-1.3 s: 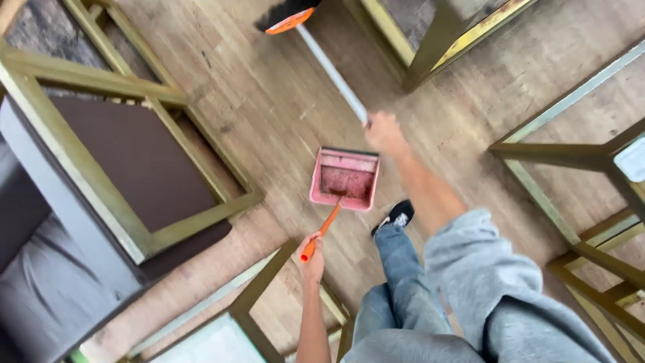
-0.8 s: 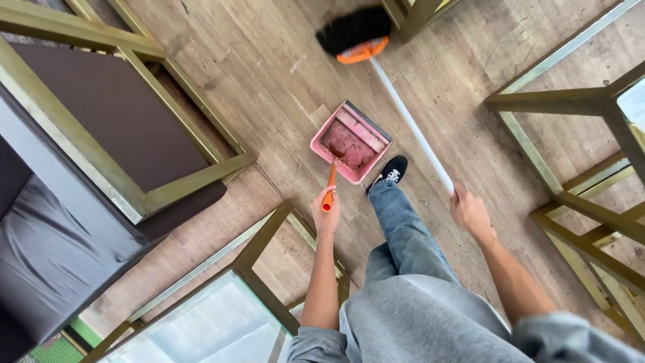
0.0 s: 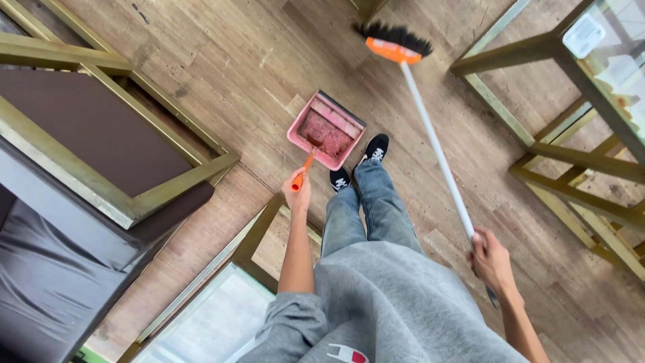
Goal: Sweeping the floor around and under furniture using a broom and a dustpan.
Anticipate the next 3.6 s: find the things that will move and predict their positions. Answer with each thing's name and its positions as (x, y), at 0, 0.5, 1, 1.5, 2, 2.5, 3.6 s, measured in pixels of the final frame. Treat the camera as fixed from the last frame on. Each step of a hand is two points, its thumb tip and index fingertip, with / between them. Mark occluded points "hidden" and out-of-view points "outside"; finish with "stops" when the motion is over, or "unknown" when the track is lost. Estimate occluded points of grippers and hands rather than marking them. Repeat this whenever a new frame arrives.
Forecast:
broom with orange head, black bristles and white handle: (425, 119) (364, 170) (383, 172) (353, 187) (420, 204) (477, 212) (295, 143)
pink dustpan with orange handle: (326, 132) (311, 149) (311, 144) (312, 148) (330, 143) (295, 113) (250, 56)
left hand: (303, 177)/(306, 171) (305, 181)/(309, 177) (305, 178)/(308, 173) (306, 177)/(308, 173) (295, 167)/(297, 162) (238, 118)/(241, 112) (231, 77)/(241, 77)
right hand: (475, 237)/(468, 232) (414, 258)/(414, 261) (436, 296)/(434, 293) (400, 284)/(400, 280) (453, 344)/(448, 335) (435, 292)/(440, 293) (283, 287)/(285, 277)

